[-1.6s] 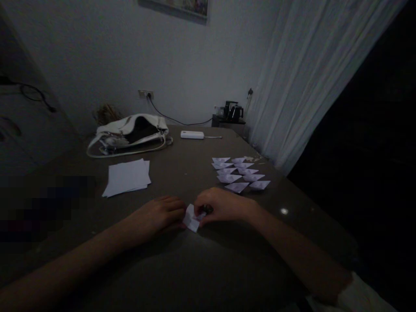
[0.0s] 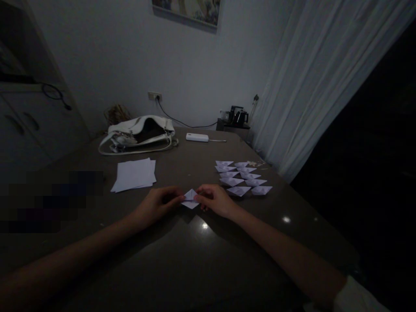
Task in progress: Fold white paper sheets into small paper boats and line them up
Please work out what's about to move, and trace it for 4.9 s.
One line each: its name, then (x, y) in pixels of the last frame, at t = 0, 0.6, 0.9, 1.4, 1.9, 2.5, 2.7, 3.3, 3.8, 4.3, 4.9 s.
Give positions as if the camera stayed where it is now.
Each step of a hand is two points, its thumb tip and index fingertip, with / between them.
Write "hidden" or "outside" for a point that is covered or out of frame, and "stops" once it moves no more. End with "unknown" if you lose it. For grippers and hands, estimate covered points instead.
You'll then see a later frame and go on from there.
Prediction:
folded white paper: (190, 199) (190, 200) (190, 200) (191, 201) (193, 200) (194, 201) (194, 202) (195, 204) (194, 210) stops
left hand: (185, 197)/(184, 202) (186, 198)/(186, 193) (186, 199)/(189, 194) (186, 202)/(189, 196) (187, 204)/(192, 199) (185, 199)/(188, 199) (185, 200)/(186, 203) (188, 201)/(187, 207) (190, 206)/(185, 213) (190, 203)/(181, 213) (190, 204)/(182, 215)
right hand: (193, 198)/(194, 198) (192, 197)/(195, 195) (193, 196)/(195, 194) (192, 197)/(194, 195) (192, 196)/(196, 197) (194, 194)/(197, 197) (194, 194)/(195, 196) (193, 195)/(196, 197) (189, 203)/(194, 204) (189, 201)/(193, 189) (189, 200)/(193, 188)

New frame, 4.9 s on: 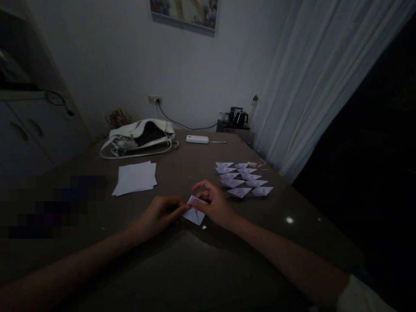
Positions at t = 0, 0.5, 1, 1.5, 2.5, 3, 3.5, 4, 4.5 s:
folded white paper: (196, 211) (192, 201) (191, 200) (191, 203) (188, 207) (190, 201) (191, 198) (192, 198) (189, 199)
left hand: (190, 207)/(183, 218) (187, 200)/(181, 211) (187, 198)/(179, 210) (187, 200)/(181, 209) (190, 205)/(189, 212) (188, 199)/(181, 211) (186, 198)/(178, 211) (182, 193)/(181, 193) (188, 206)/(187, 197)
right hand: (190, 203)/(193, 191) (190, 199)/(194, 203) (196, 190)/(199, 202) (191, 198)/(198, 206) (192, 198)/(198, 205) (195, 193)/(199, 204) (197, 190)/(199, 196) (197, 191)/(197, 191) (190, 205)/(189, 195)

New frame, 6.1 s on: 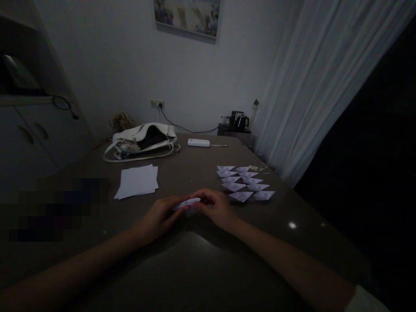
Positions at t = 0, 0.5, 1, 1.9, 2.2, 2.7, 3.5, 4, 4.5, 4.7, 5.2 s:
folded white paper: (187, 204) (186, 206) (189, 208) (187, 214) (188, 213) (187, 214) (190, 211) (192, 207) (193, 205) (191, 199) (193, 197)
left hand: (188, 208)/(193, 201) (188, 209)/(188, 218) (190, 205)/(181, 223) (192, 208)/(184, 230) (193, 208)/(184, 230) (192, 208)/(181, 229) (192, 208)/(183, 229) (189, 204)/(182, 227) (189, 205)/(187, 220) (187, 201)/(187, 215) (187, 203)/(190, 211)
right hand: (192, 204)/(190, 199) (193, 201)/(192, 202) (194, 199)/(194, 204) (192, 205)/(191, 209) (192, 202)/(191, 206) (192, 204)/(192, 207) (195, 201)/(196, 204) (199, 196)/(200, 199) (200, 194)/(201, 197) (192, 203)/(192, 204) (192, 203)/(197, 210)

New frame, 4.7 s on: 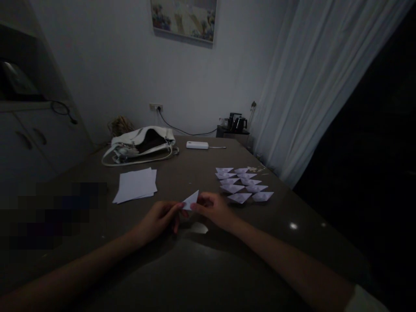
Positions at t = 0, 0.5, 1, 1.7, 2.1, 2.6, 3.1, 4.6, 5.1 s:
folded white paper: (190, 202) (192, 199) (193, 199) (186, 212) (180, 232) (184, 244) (187, 237) (188, 214) (189, 210)
left hand: (186, 204)/(186, 218) (186, 206)/(189, 214) (185, 203)/(182, 216) (189, 213)/(182, 230) (192, 224)/(181, 242) (189, 220)/(177, 240) (190, 218)/(177, 237) (188, 213)/(181, 231) (190, 215)/(186, 227)
right hand: (191, 206)/(191, 207) (191, 205)/(196, 213) (190, 207)/(196, 213) (185, 221)/(192, 228) (184, 238)/(189, 244) (187, 243)/(195, 249) (186, 230)/(189, 238) (189, 207)/(193, 213) (190, 205)/(188, 207)

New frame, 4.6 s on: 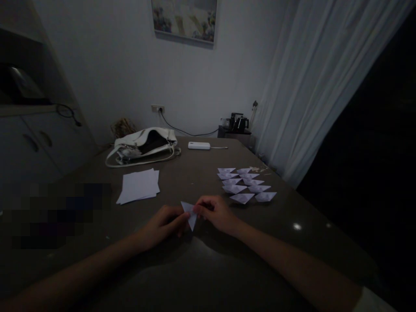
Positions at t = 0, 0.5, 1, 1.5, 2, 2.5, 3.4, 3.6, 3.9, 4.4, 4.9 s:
folded white paper: (190, 214) (191, 210) (191, 212) (192, 213) (192, 213) (191, 211) (185, 214) (186, 211) (188, 209) (188, 218) (188, 226)
left hand: (191, 214)/(184, 231) (193, 216)/(189, 227) (193, 218)/(190, 228) (193, 219)/(190, 229) (193, 217)/(192, 227) (192, 214)/(191, 225) (189, 214)/(189, 216) (188, 211)/(187, 215) (189, 209)/(189, 210) (190, 219)/(190, 226) (193, 223)/(191, 233)
right hand: (191, 207)/(196, 213) (193, 205)/(191, 208) (190, 214)/(184, 209) (190, 214)/(185, 212) (192, 211)/(186, 211) (194, 209)/(185, 202) (189, 213)/(185, 209) (192, 211)/(188, 207) (193, 210)/(189, 206) (190, 216)/(188, 211) (190, 220)/(191, 233)

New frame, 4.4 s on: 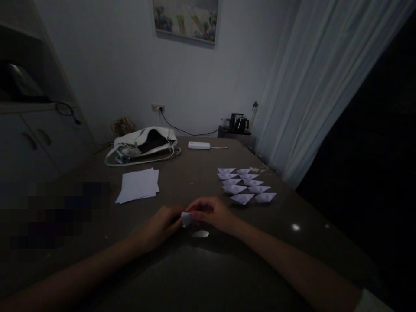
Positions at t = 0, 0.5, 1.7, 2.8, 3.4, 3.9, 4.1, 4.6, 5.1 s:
right hand: (190, 216)/(187, 211) (189, 220)/(191, 233) (188, 219)/(195, 229) (192, 208)/(198, 222) (190, 214)/(199, 226) (188, 224)/(192, 226) (187, 228)/(193, 228) (193, 207)/(200, 221) (191, 215)/(198, 227)

